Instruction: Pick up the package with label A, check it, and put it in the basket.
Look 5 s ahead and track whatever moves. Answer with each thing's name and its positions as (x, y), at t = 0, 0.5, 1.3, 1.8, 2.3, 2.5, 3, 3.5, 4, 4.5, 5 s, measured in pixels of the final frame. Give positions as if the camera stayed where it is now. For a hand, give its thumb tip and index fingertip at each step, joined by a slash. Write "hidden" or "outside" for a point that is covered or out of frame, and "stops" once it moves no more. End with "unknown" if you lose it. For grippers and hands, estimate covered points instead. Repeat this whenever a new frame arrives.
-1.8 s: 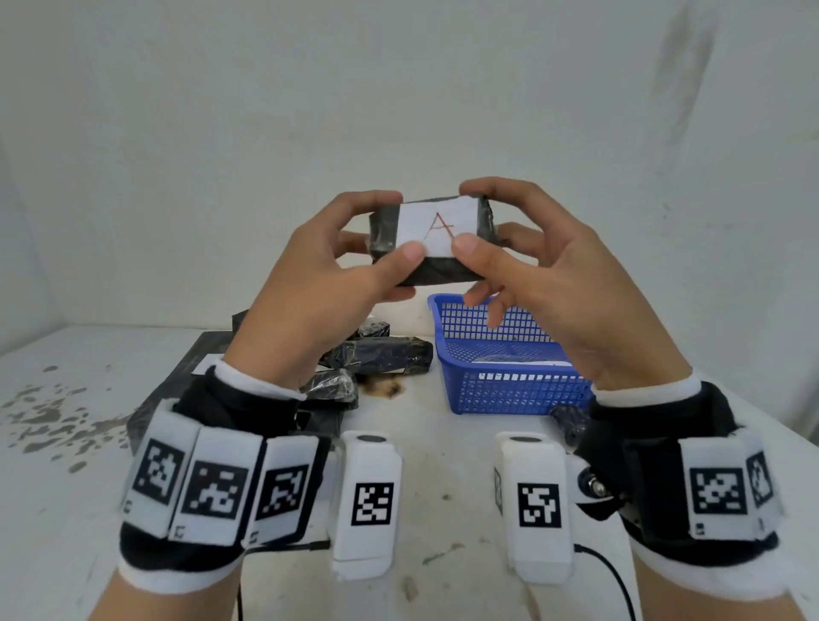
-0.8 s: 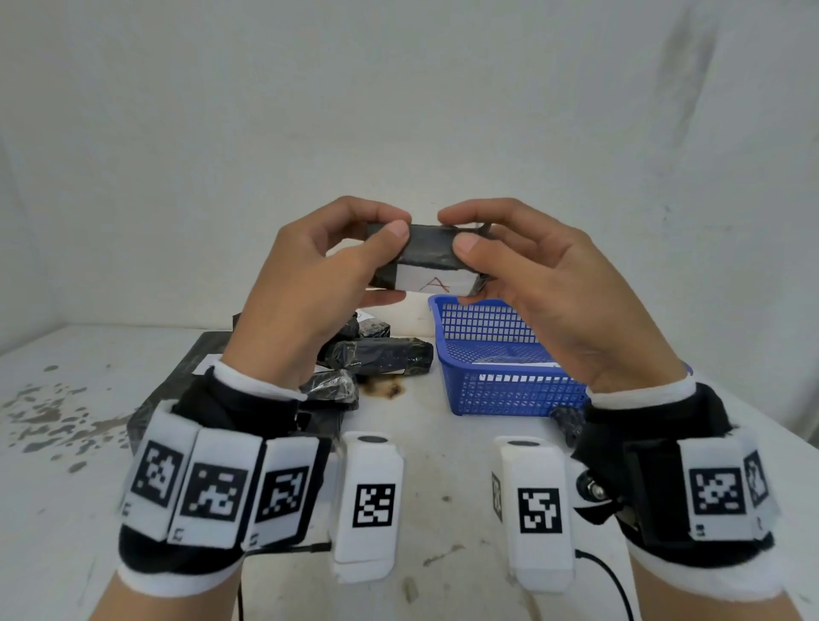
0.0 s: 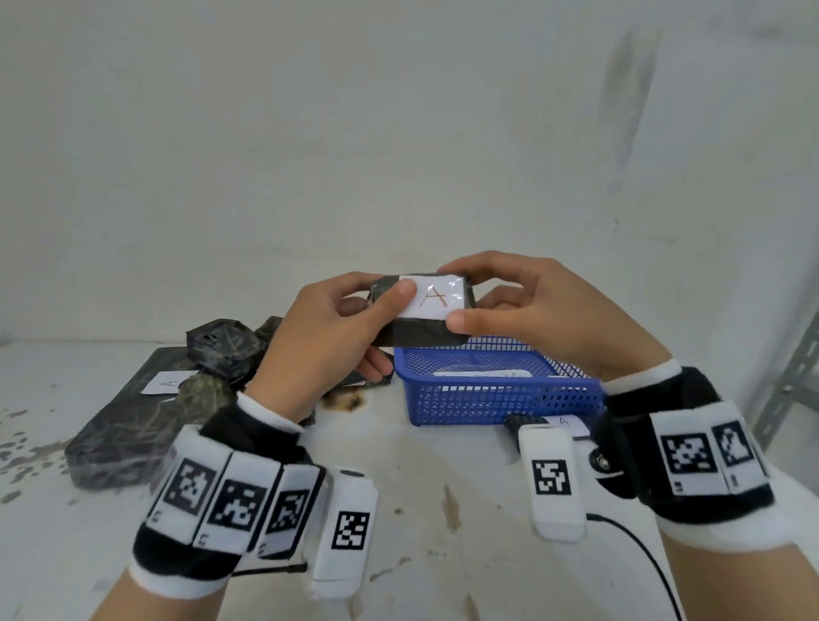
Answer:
small black package with red A label: (421, 309) (519, 352) (505, 374) hidden hidden hidden hidden hidden hidden hidden hidden
long olive-black wrapped package with blue A label: (202, 399) (202, 399) (202, 399) (202, 399) (202, 399) (202, 399) (212, 434) (294, 325) (362, 279) stops
left hand: (412, 277)/(410, 280) (429, 319)/(405, 317) (413, 360)/(396, 333) (417, 356)/(396, 332) (282, 361)/(277, 368) (230, 378)/(169, 377) (238, 399)/(210, 404) (283, 345)/(292, 307) (299, 280)/(314, 258) (342, 275)/(318, 255) (360, 268)/(311, 248)
right hand: (449, 322)/(437, 276) (527, 350)/(529, 342) (520, 375)/(510, 364) (536, 383)/(517, 383) (454, 334)/(453, 340) (423, 341)/(421, 348) (355, 390)/(351, 389) (363, 335)/(356, 328) (429, 275)/(431, 232) (411, 275)/(422, 239) (371, 276)/(419, 242)

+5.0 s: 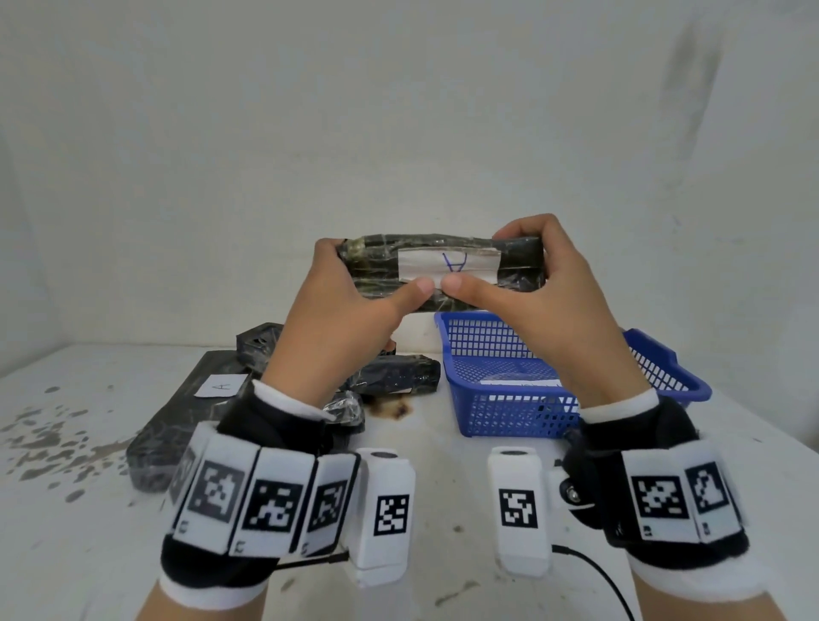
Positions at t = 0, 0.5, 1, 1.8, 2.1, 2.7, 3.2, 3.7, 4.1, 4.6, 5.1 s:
long olive-black wrapped package with blue A label: (442, 271) (435, 267) (441, 268) (452, 275) (434, 246) (445, 256) (441, 255) (437, 246) (440, 251) (443, 256) (444, 257)
left hand: (431, 267)/(376, 247) (410, 248)/(364, 246) (365, 220)/(376, 256) (391, 221)/(385, 269) (398, 201)/(370, 239) (397, 213)/(374, 238) (424, 245)/(368, 214) (399, 213)/(362, 212) (355, 213)/(373, 229) (409, 243)/(381, 237) (410, 228)/(376, 235)
right hand: (445, 275)/(492, 240) (454, 258)/(488, 237) (501, 232)/(495, 240) (460, 256)/(494, 214) (490, 232)/(499, 208) (491, 224)/(494, 233) (451, 259)/(500, 190) (506, 234)/(517, 182) (520, 218)/(511, 214) (488, 231)/(505, 198) (460, 252)/(504, 207)

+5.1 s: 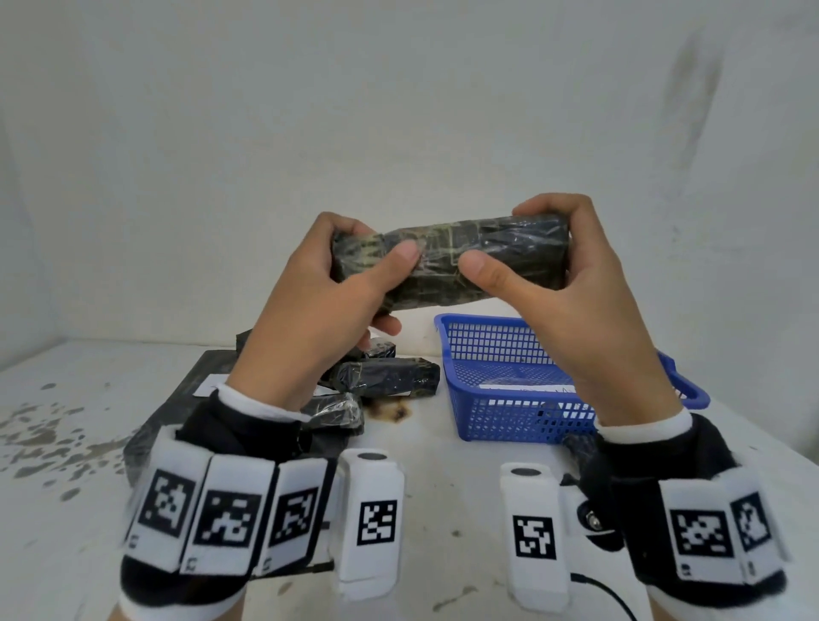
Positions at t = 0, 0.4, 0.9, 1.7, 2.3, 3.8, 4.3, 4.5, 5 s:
left hand: (417, 231)/(382, 238) (418, 230)/(386, 238) (429, 247)/(390, 221) (397, 222)/(386, 233) (438, 245)/(407, 215) (430, 251)/(391, 244) (418, 214)/(385, 245) (411, 232)/(382, 235) (385, 206)/(385, 237)
right hand: (466, 256)/(510, 213) (491, 229)/(510, 232) (498, 229)/(507, 211) (494, 226)/(505, 244) (469, 254)/(529, 197) (466, 264)/(502, 225) (473, 241)/(500, 235) (504, 224)/(515, 191) (527, 218)/(508, 222)

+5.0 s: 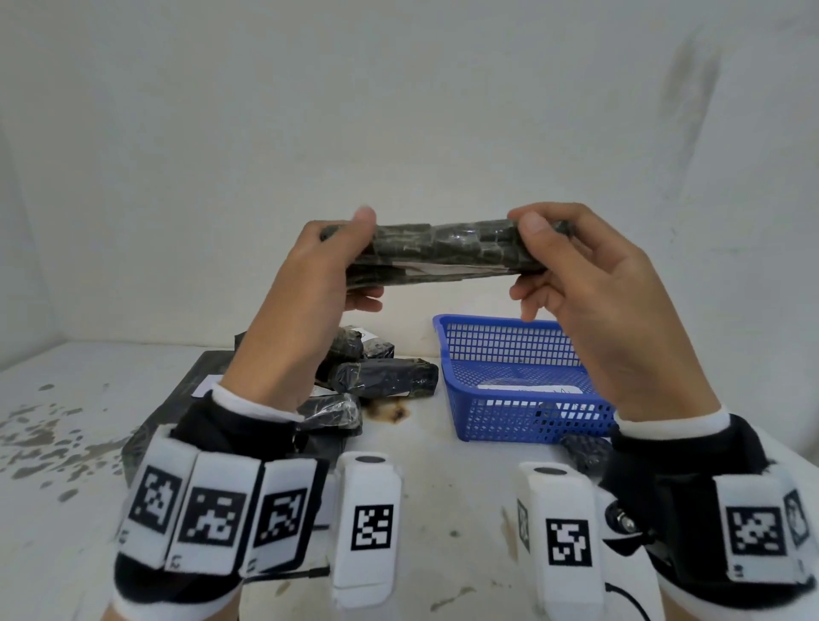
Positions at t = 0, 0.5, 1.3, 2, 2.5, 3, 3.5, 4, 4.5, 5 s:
long olive-black wrapped package with blue A label: (444, 252) (445, 259) (442, 258) (429, 280) (442, 317) (457, 283) (443, 279) (431, 248) (432, 275) (438, 295)
left hand: (383, 207)/(382, 238) (425, 219)/(385, 233) (438, 262)/(379, 211) (388, 226)/(366, 207) (437, 255)/(436, 241) (454, 247)/(457, 249) (426, 239)/(436, 269) (429, 264)/(410, 216) (422, 246)/(419, 241) (428, 242)/(431, 254)
right hand: (524, 219)/(504, 223) (476, 246)/(493, 232) (492, 227)/(506, 186) (478, 277)/(478, 267) (458, 282)/(439, 276) (495, 252)/(464, 248) (450, 280)/(455, 284) (438, 307)/(457, 214) (441, 276)/(440, 240) (453, 259)/(455, 264)

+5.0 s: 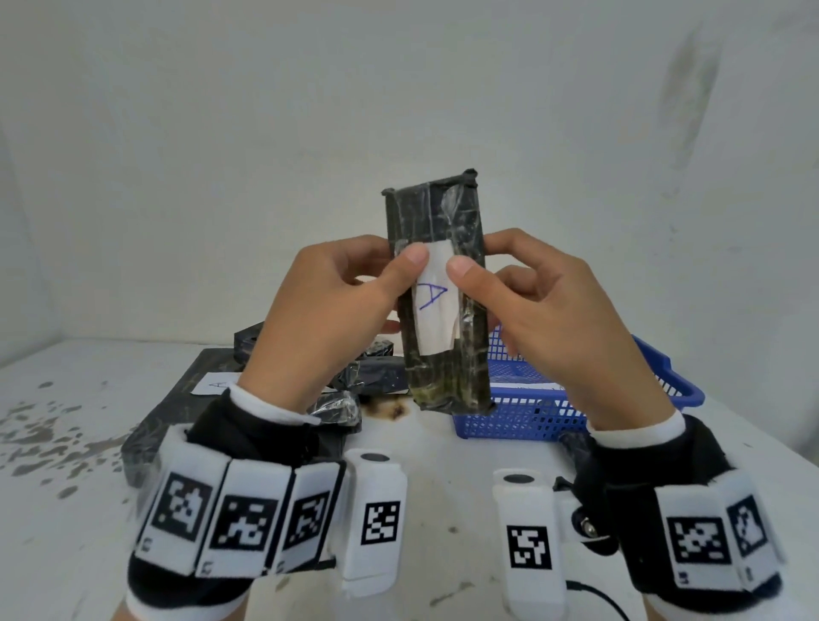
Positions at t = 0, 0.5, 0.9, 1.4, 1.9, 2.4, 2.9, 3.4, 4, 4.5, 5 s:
long olive-black wrapped package with blue A label: (438, 292) (450, 309) (447, 294) (450, 267) (421, 247) (444, 262) (447, 284) (451, 305) (450, 287) (443, 283) (436, 272)
left hand: (427, 239)/(431, 251) (439, 240)/(438, 227) (438, 232)/(452, 235) (441, 215)/(465, 243) (414, 253)/(384, 213) (426, 267)/(425, 221) (432, 251)/(432, 241) (442, 249)/(444, 252) (438, 247)/(441, 254) (415, 226)/(422, 266) (421, 271)/(408, 223)
right hand: (453, 256)/(454, 261) (458, 261)/(458, 243) (478, 228)/(464, 222) (468, 258)/(466, 252) (440, 293)/(470, 205) (452, 273)/(445, 236) (468, 256)/(457, 263) (464, 259)/(464, 238) (470, 240)/(461, 247) (446, 276)/(452, 278) (440, 303)/(458, 218)

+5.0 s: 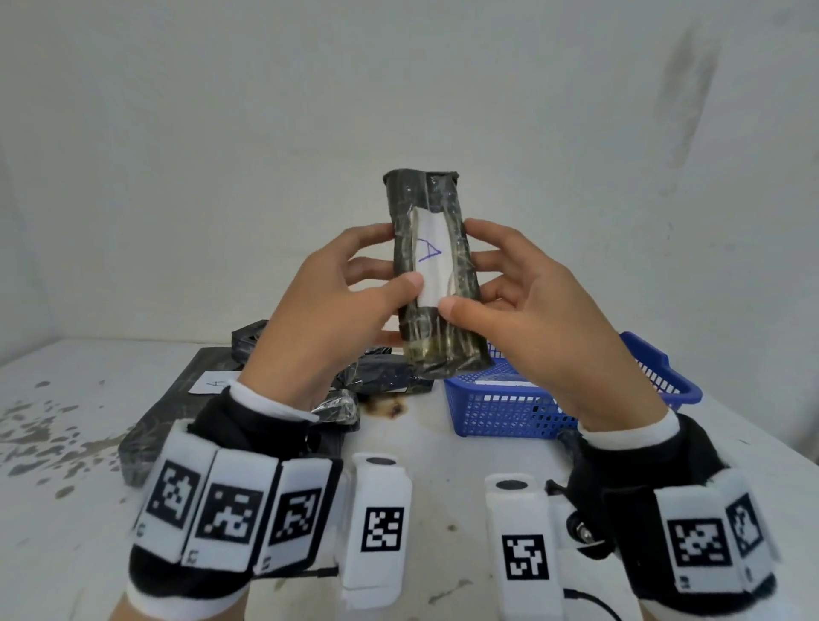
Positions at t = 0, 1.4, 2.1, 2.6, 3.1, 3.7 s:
long olive-black wrapped package with blue A label: (434, 270) (437, 321) (432, 257) (446, 263) (438, 272) (486, 291)
left hand: (419, 269)/(406, 221) (414, 256)/(392, 212) (424, 263)/(375, 231) (400, 229)/(382, 241) (406, 218)/(385, 250) (461, 254)/(430, 281)
right hand: (438, 301)/(455, 215) (439, 265)/(435, 256) (469, 265)/(495, 227) (474, 245)/(495, 239) (493, 226)/(491, 256) (554, 274)/(558, 256)

